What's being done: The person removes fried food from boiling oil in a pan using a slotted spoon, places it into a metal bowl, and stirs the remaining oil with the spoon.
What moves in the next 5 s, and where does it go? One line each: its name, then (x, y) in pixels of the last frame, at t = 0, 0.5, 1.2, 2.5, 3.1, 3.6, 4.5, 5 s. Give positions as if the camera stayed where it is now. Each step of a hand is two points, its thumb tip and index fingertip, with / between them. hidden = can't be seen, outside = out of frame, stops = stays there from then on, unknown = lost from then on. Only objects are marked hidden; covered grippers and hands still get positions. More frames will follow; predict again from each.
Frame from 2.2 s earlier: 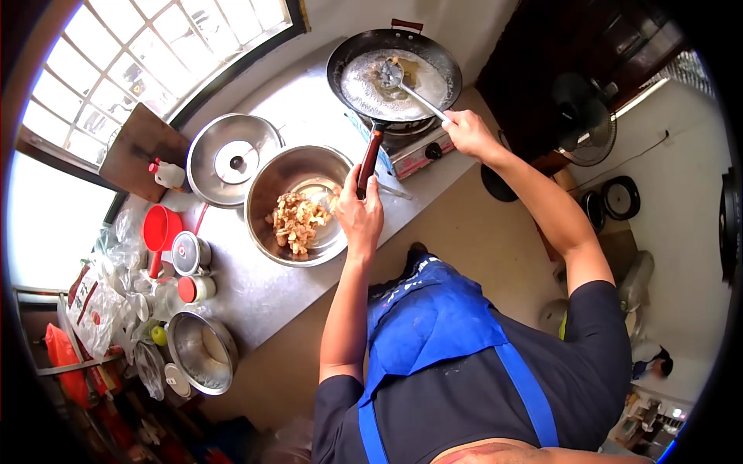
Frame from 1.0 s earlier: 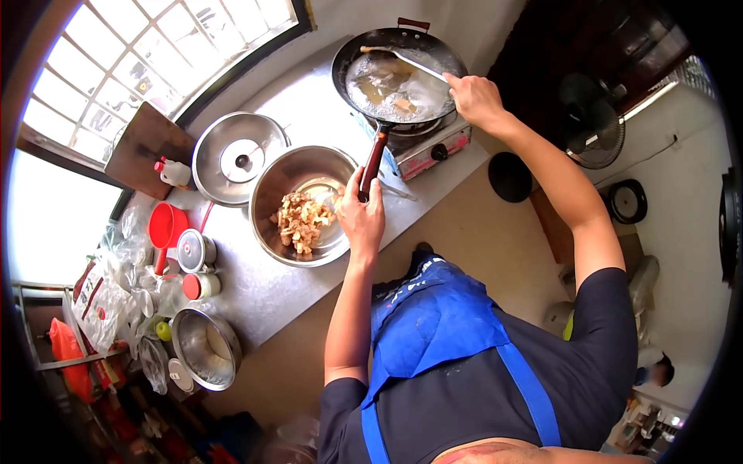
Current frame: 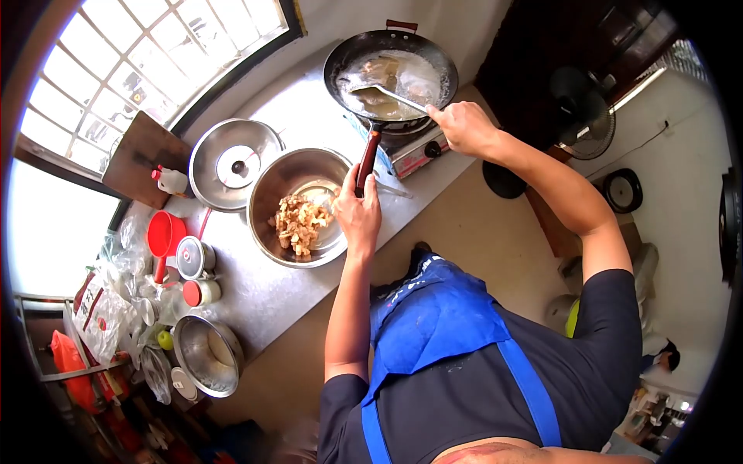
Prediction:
long-handled metal slotted spoon: (395, 96) (414, 85) (449, 76) (429, 64) (403, 65) (398, 83) (398, 64) (382, 81)
right hand: (448, 124)/(432, 107) (470, 111)/(463, 97) (490, 95)/(484, 96) (463, 87)/(457, 88) (431, 95)/(432, 92) (428, 108)/(427, 110) (437, 88)/(435, 84) (422, 113)/(421, 106)

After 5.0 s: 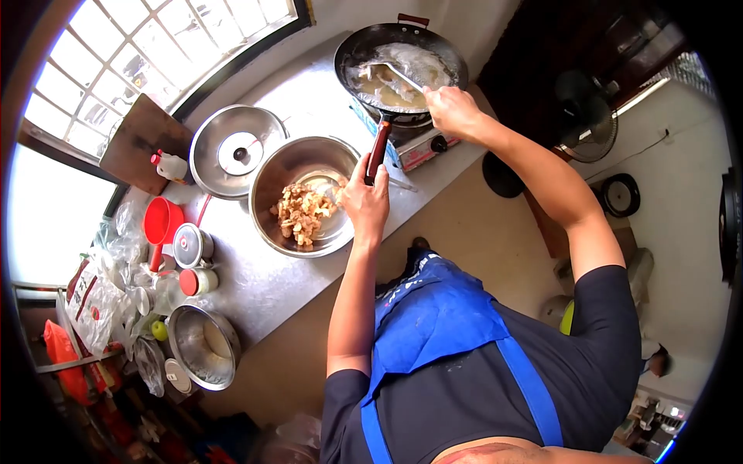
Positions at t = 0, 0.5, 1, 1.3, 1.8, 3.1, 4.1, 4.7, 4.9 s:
long-handled metal slotted spoon: (397, 72) (401, 91) (422, 97) (433, 89) (446, 65) (414, 97) (414, 97) (418, 97) (424, 89)
left hand: (382, 168)/(368, 156) (384, 167)/(371, 155) (383, 167)/(365, 155) (355, 202)/(353, 193) (374, 226)/(380, 227) (355, 232)/(363, 233) (351, 241)/(359, 242) stops
right hand: (435, 106)/(434, 99) (442, 126)/(440, 120) (461, 123)/(459, 121) (483, 119)/(473, 109) (482, 85)/(474, 82) (460, 119)/(448, 120) (463, 127)/(450, 120) (473, 123)/(459, 120) (477, 121)/(464, 115)

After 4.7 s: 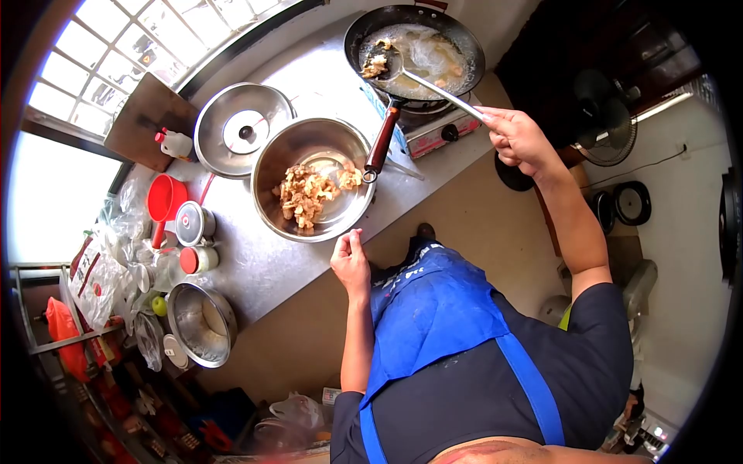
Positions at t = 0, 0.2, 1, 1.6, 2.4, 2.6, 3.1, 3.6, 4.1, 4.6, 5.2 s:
long-handled metal slotted spoon: (428, 85) (435, 77) (445, 71) (452, 67) (375, 126) (341, 165) (388, 99) (489, 67) (493, 66) (460, 48) (434, 42)

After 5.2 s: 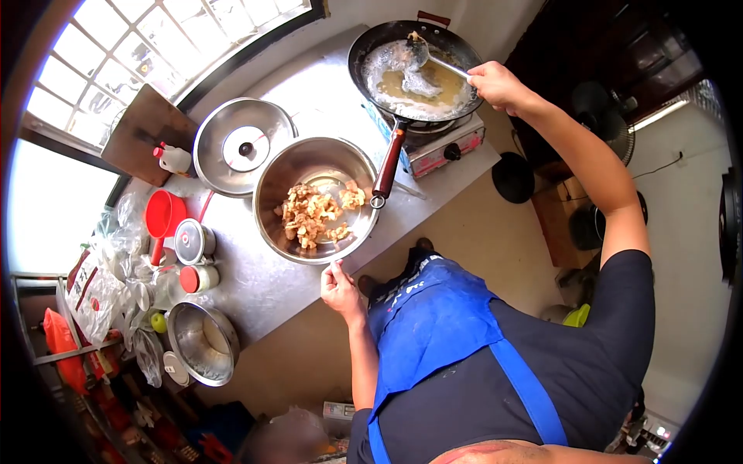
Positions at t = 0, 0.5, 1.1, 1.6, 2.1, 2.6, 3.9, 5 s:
long-handled metal slotted spoon: (441, 63) (444, 53) (428, 66) (414, 77) (413, 96) (427, 118) (433, 128) (432, 147)
large steel bowl of fried food: (316, 200) (316, 200) (316, 200) (316, 200) (316, 200) (316, 200) (319, 190) (324, 183)
left hand: (332, 263)/(341, 263) (326, 266)/(335, 267) (327, 268)/(337, 269) (323, 270)/(332, 271) (321, 270)/(330, 270) (327, 268)/(337, 269) (322, 247)/(303, 240) (322, 240)/(302, 230)
right hand: (472, 77)/(465, 83) (477, 82)/(474, 82) (452, 98)/(454, 101) (443, 111)/(445, 113) (450, 129)/(444, 124) (475, 167)/(464, 152) (485, 184)/(477, 165) (483, 203)/(473, 183)

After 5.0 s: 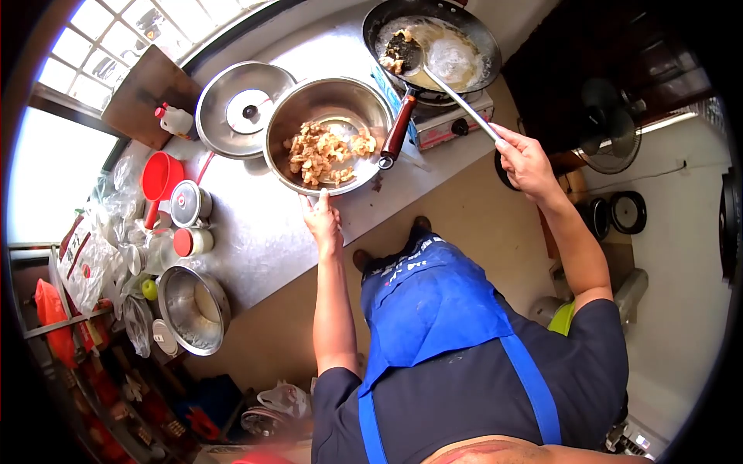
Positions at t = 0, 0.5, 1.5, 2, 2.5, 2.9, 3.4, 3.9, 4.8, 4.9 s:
long-handled metal slotted spoon: (445, 87) (399, 120) (467, 51) (465, 62) (492, 59) (478, 53) (485, 63) (488, 55) (476, 70) (475, 72)
left hand: (325, 191)/(305, 182) (325, 191)/(301, 183) (402, 151)/(390, 135) (399, 153)/(391, 136) (398, 154)/(391, 138) stops
right hand: (498, 144)/(487, 127) (465, 173)/(454, 150) (494, 85)/(489, 78) (496, 98)/(487, 93) (522, 100)/(515, 89) (502, 88)/(497, 82) (520, 104)/(513, 95) (510, 89)/(506, 82) (505, 106)/(497, 107) (506, 110)/(496, 110)

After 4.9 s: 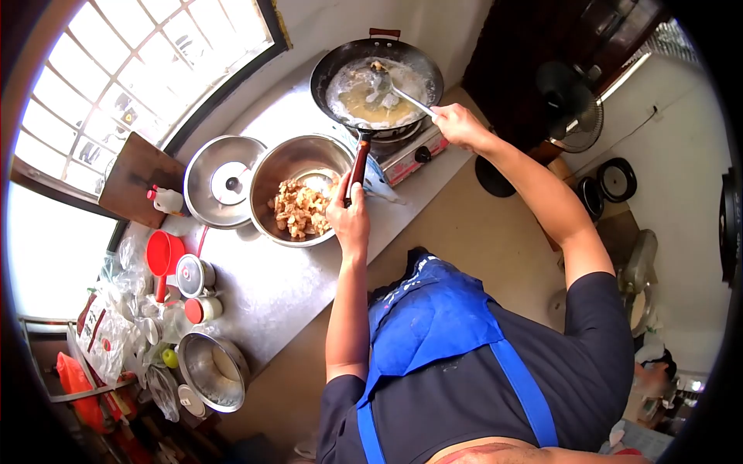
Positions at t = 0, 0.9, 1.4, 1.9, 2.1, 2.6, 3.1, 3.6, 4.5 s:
long-handled metal slotted spoon: (403, 94) (390, 69) (382, 82) (388, 98) (392, 103) (401, 116) (406, 87) (406, 107) (408, 107)
left hand: (356, 185)/(350, 175) (356, 187)/(349, 176) (357, 186)/(349, 176) (356, 187)/(349, 177) (356, 186)/(349, 176) (355, 188)/(348, 178) (342, 205)/(348, 198) (347, 254)/(351, 253) (312, 243)/(312, 244)
right hand: (438, 117)/(431, 120) (423, 95)/(422, 94) (407, 110)/(407, 105) (417, 126)/(417, 119) (423, 131)/(423, 125) (450, 144)/(440, 130) (454, 128)/(445, 114) (455, 153)/(452, 135) (450, 166)/(448, 143)

